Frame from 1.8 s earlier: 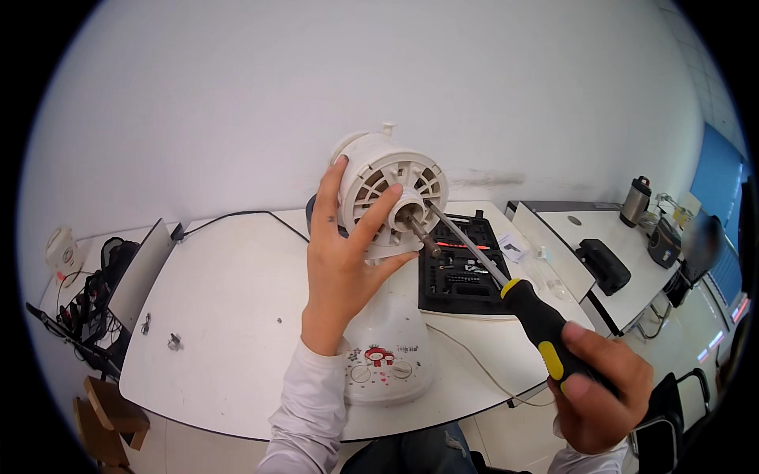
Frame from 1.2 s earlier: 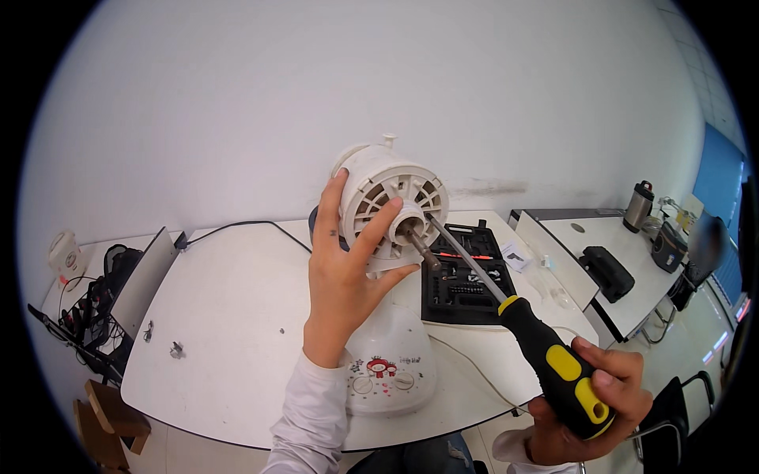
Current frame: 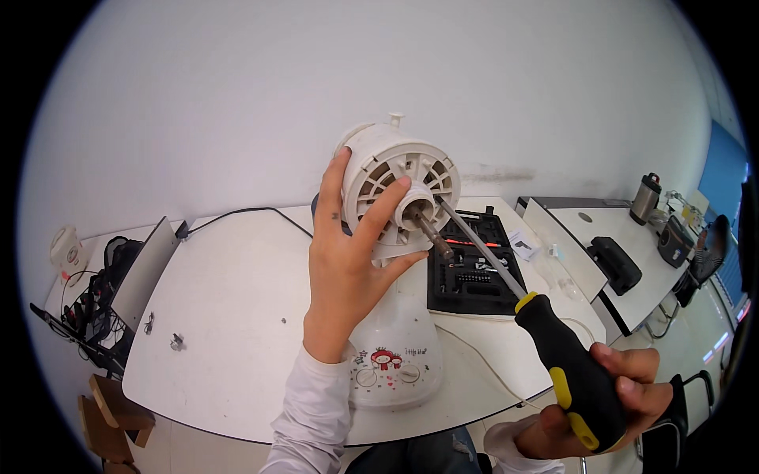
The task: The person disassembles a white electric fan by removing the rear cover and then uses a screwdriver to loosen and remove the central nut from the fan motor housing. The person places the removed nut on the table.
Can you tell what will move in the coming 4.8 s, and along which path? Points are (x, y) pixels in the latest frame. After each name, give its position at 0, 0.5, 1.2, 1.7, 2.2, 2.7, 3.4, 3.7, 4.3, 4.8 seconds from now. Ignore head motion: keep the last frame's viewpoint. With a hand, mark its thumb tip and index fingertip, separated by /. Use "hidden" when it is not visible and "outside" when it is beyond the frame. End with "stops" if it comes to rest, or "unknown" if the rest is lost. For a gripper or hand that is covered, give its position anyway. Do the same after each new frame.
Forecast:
black and yellow screwdriver: (528, 305) (524, 308) (532, 308) (550, 291) (541, 303) (563, 348) (452, 359) (430, 370) (427, 374) (420, 386)
small metal screw: (283, 320) (283, 320) (283, 320) (283, 320) (283, 320) (285, 320) (301, 334) (301, 346) (299, 348) (300, 334)
left hand: (423, 252)/(414, 180) (422, 250)/(407, 176) (423, 252)/(406, 174) (274, 264)/(260, 232) (281, 318)/(284, 309) (284, 318)/(285, 315) (311, 330)/(307, 318) (317, 342)/(309, 329) (315, 347)/(308, 339) (304, 347)/(302, 313)
right hand: (531, 406)/(627, 378) (510, 431)/(583, 426) (614, 420)/(629, 382) (593, 378)/(636, 351) (549, 425)/(616, 402) (569, 458)/(631, 456) (523, 426)/(551, 369) (502, 428)/(528, 367) (491, 426)/(521, 371) (487, 432)/(529, 388)

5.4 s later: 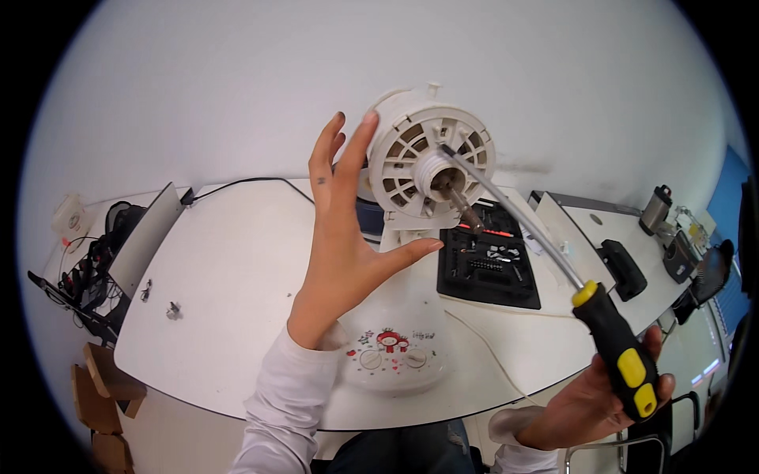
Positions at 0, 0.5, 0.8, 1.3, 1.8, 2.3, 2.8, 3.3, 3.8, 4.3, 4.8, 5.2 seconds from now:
black and yellow screwdriver: (585, 294) (588, 290) (580, 287) (579, 273) (582, 271) (580, 266) (576, 274) (566, 279) (567, 276) (560, 264) (532, 257) (572, 265)
small metal screw: (440, 146) (454, 136) (452, 133) (447, 133) (448, 133) (444, 131) (447, 134) (448, 132) (453, 132) (438, 134) hidden hidden
left hand: (439, 246)/(368, 119) (442, 234)/(389, 116) (441, 233)/(387, 118) (444, 234)/(391, 119) (442, 230)/(392, 119) (441, 231)/(392, 121) (437, 232)/(394, 123) (441, 233)/(399, 124) (442, 234)/(403, 124) (435, 236)/(401, 125) (566, 358)/(602, 356) (597, 394)/(645, 358)
right hand: (622, 405)/(663, 369) (608, 404)/(659, 382) (593, 411)/(650, 392) (609, 460)/(683, 407) (620, 410)/(684, 375) (613, 403)/(677, 368) (610, 417)/(655, 387) (573, 434)/(630, 402) (558, 453)/(610, 427) (585, 445)/(673, 394) (545, 463)/(678, 394) (558, 465)/outside

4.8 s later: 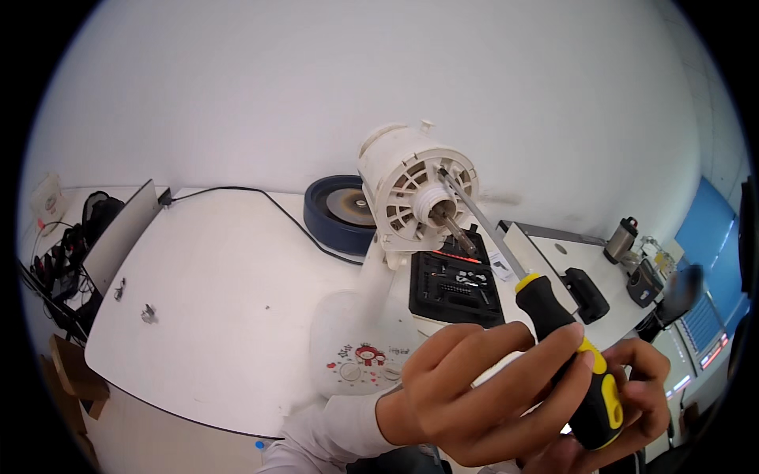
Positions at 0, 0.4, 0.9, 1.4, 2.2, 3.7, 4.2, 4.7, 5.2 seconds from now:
black and yellow screwdriver: (529, 283) (558, 289) (526, 286) (542, 294) (541, 302) (561, 302) (555, 305) stops
left hand: (551, 361)/(581, 353) (579, 382)/(614, 354) (597, 415)/(612, 407) (599, 390)/(609, 385) (610, 413)/(628, 377) (578, 391)/(579, 380) (599, 370)/(587, 372) (603, 373)/(590, 377) (611, 381)/(594, 379)
right hand: (546, 435)/(642, 376) (552, 446)/(625, 444) (571, 470)/(666, 452) (540, 451)/(634, 430) (550, 448)/(630, 441) (587, 472)/(613, 467) (575, 450)/(609, 458) (576, 460)/(598, 461) (556, 472)/outside

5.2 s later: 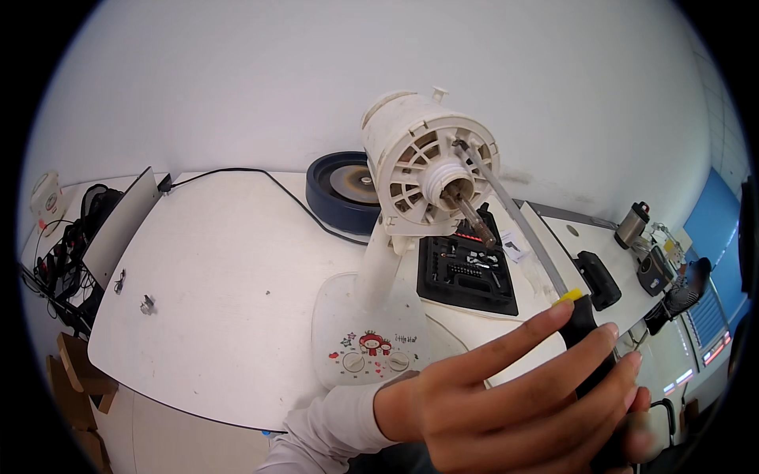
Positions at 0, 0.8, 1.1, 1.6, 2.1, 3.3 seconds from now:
black and yellow screwdriver: (572, 297) (569, 294) (569, 293) (574, 276) (574, 253) (579, 251)
left hand: (635, 397)/(615, 391) (632, 389)/(616, 382) (613, 389)/(625, 373) (625, 370)/(630, 358) (583, 312)/(593, 275) (442, 214)/(375, 137)
right hand: outside outside (557, 468)/outside (578, 418)/(641, 450) (603, 416)/(684, 431) (604, 402)/(689, 381)

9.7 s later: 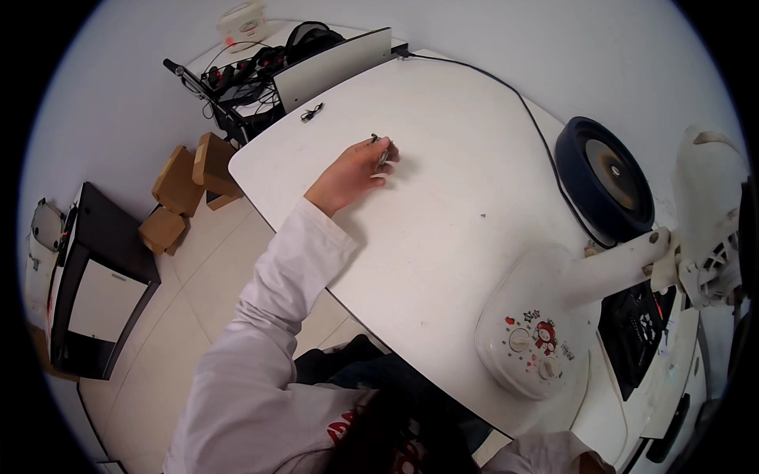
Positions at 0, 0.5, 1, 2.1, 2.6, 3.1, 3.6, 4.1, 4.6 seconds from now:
bunch of screws and small metal parts: (382, 152) hidden hidden (649, 267) (685, 231) (696, 227) (696, 229) (670, 222) (655, 232)
small metal screw: hidden hidden hidden (682, 310) (706, 262) (716, 263) (711, 271) (671, 225) (687, 256)
left hand: (387, 144)/(396, 154) (456, 211)/(453, 203) (467, 212)/(468, 206) (664, 304)/(682, 288) (699, 279)/(699, 240) (724, 273)/(701, 245) (714, 297)/(699, 252) (704, 254)/(709, 215) (692, 266)/(704, 217)

